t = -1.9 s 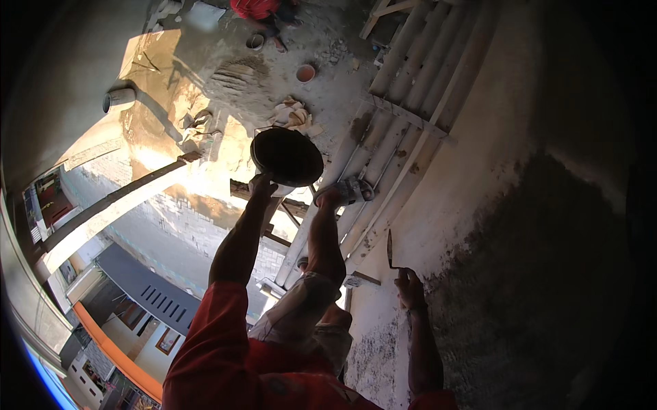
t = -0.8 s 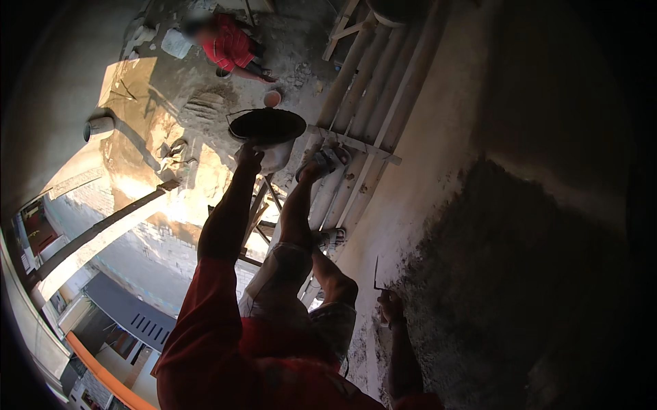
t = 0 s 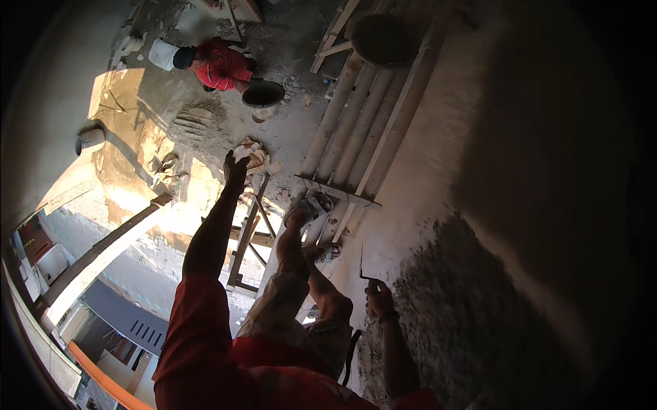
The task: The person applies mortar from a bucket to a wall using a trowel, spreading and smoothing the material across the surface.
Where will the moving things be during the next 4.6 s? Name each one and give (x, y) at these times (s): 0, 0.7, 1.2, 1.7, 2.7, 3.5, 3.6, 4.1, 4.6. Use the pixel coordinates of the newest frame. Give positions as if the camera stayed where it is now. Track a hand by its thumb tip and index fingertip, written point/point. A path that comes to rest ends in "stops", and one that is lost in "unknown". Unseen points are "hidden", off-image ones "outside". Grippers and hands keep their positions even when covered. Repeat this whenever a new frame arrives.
bucket of wet mortar: (385, 40) (385, 40) (385, 40) (383, 41) (400, 59) (391, 143) (392, 159) (392, 205) (392, 219)
wooden-handled trowel: (362, 271) (370, 309) (386, 279) (376, 260) (371, 259) (355, 263) (347, 273) (307, 300) (295, 304)
left hand: (252, 160)/(238, 152) (300, 187)/(294, 171) (382, 106)/(376, 94) (418, 70)/(412, 57) (419, 90)/(414, 85) (398, 136)/(394, 134) (397, 157)/(393, 152) (394, 210)/(390, 203) (396, 225)/(394, 217)
right hand: (367, 291)/(371, 285) (367, 317)/(370, 314) (383, 295)/(383, 296) (380, 274)/(371, 276) (355, 272)/(355, 277) (335, 280)/(336, 278) (329, 287)/(330, 287) (289, 307)/(286, 305) (276, 309)/(274, 306)

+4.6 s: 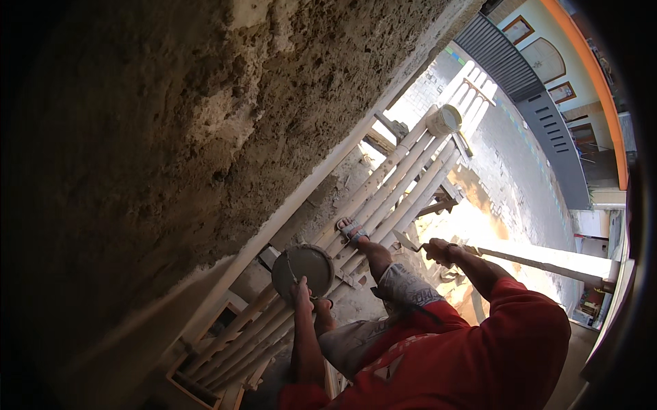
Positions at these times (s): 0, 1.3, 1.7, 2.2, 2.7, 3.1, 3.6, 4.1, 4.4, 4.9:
bucket of wet mortar: (303, 274) (313, 247) (310, 260) (318, 265) (347, 235) (362, 227) (371, 228) (382, 212) (381, 211) (372, 209)
wooden-handled trowel: (413, 244) (414, 184) (412, 184) (423, 157) (444, 117) (427, 130) (433, 120) (434, 89) (441, 96) (432, 103)
left hand: (302, 276)/(302, 282) (311, 245)/(318, 255) (312, 249)/(313, 253) (319, 250)/(320, 256) (344, 226)/(342, 232) (361, 212)/(360, 217) (373, 210)/(369, 214) (389, 204)/(387, 203) (391, 199)/(391, 200) (388, 198)/(388, 199)
right hand: (428, 257)/(429, 254) (433, 191)/(431, 186) (431, 185)/(432, 178) (441, 157)/(441, 152) (458, 116)/(461, 112) (445, 126)/(444, 120) (449, 113)/(447, 108) (449, 82)/(446, 78) (451, 90)/(449, 86) (443, 96)/(440, 92)

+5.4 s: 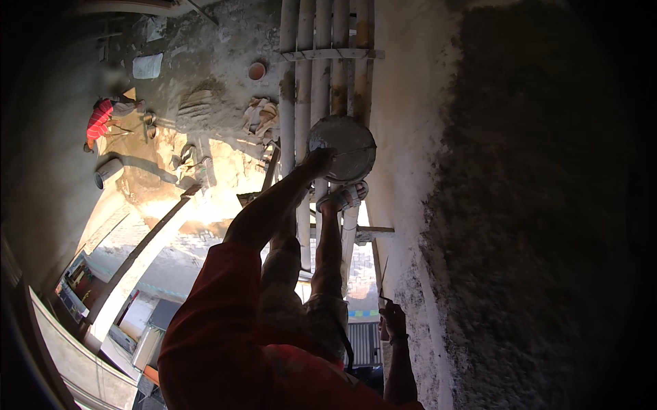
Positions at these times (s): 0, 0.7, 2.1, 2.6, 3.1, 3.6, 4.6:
wooden-handled trowel: (382, 291) (371, 295) (362, 219) (351, 176) (348, 168) (343, 183) hidden
left hand: (331, 159)/(335, 156) (326, 120)/(323, 113) (334, 254)/(332, 247) (338, 251)/(337, 242) (334, 248)/(335, 239) (331, 240)/(331, 232) (341, 231)/(342, 223)
right hand: (380, 311)/(385, 310) (369, 313)/(373, 313) (368, 239)/(373, 237) (356, 187)/(363, 186) (344, 184)/(352, 178) (353, 210)/(362, 200) unknown

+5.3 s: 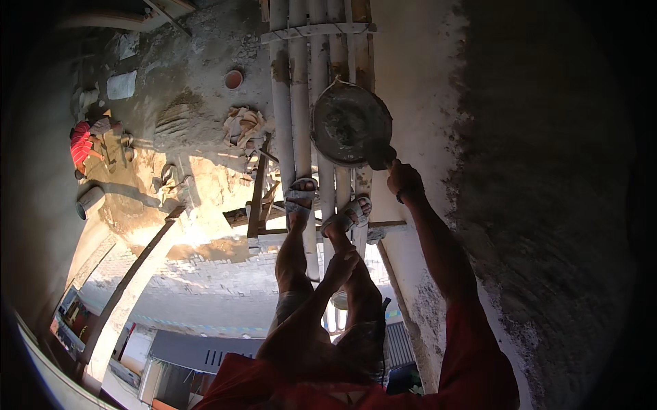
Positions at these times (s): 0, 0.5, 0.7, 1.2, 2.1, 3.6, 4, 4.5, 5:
wooden-handled trowel: (381, 157) (368, 140) (371, 141) (485, 168) hidden (353, 141) (366, 147) hidden hidden
left hand: (357, 256)/(354, 248) (355, 256)/(353, 248) (357, 255)/(354, 247) (360, 245)/(362, 234) (366, 245)/(369, 238) (355, 259)/(353, 251) (348, 248)/(347, 239) (365, 235)/(368, 229) (354, 234)/(356, 228)
right hand: (393, 172)/(398, 169) (360, 155)/(369, 143) (366, 165)/(375, 152) (489, 247)/(511, 221) unknown

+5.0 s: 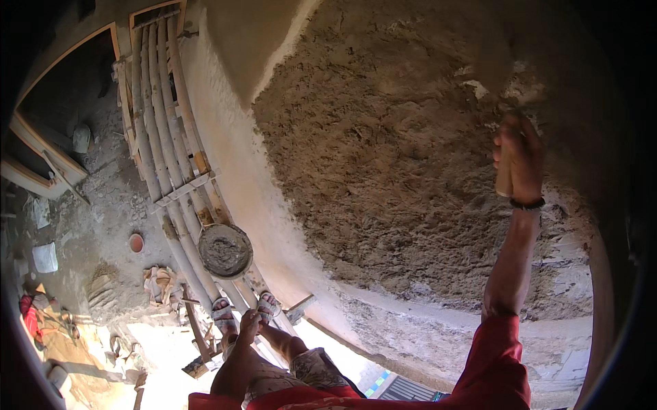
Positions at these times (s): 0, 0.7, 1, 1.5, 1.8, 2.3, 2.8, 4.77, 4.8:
wooden-handled trowel: (496, 77) (351, 87) (384, 104) (466, 141) (465, 122) (580, 176) (281, 277) (239, 252) (241, 249)
left hand: (259, 315)/(260, 312) (270, 325)/(268, 319) (267, 323)/(264, 318) (269, 316)/(268, 312) (270, 312)/(271, 307) (263, 311)/(263, 306) (280, 328)/(278, 323) (268, 307)/(267, 301) (267, 304)/(266, 298)
right hand: (501, 126)/(498, 119) (357, 128)/(370, 114) (390, 144)/(403, 132) (479, 193)/(487, 170) (507, 204)/(521, 161) (563, 195)/(562, 178) (311, 291)/(308, 279) (260, 271)/(258, 259) (265, 270)/(264, 256)

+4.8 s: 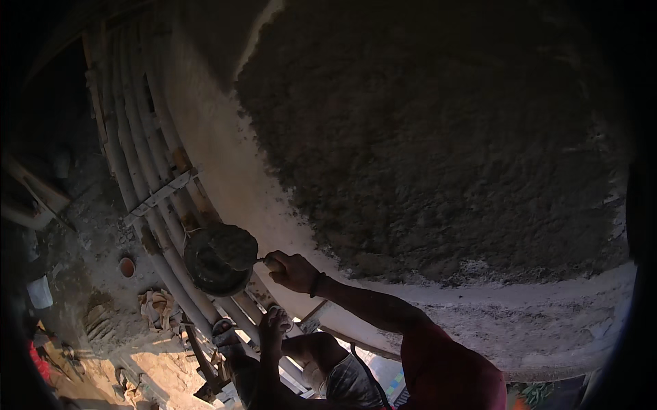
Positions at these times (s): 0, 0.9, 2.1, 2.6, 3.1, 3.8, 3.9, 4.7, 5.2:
wooden-handled trowel: (240, 251) hidden (230, 263) (227, 265) (236, 266) (398, 186) (475, 149) (500, 180) (354, 341)
left hand: (281, 319)/(279, 311) (267, 283)/(266, 277) (287, 332)/(288, 328) (288, 336)/(289, 334) (288, 338)/(288, 334) (273, 306)/(275, 303) (268, 304)/(269, 301) (263, 312)/(266, 313) (269, 334)/(275, 337)

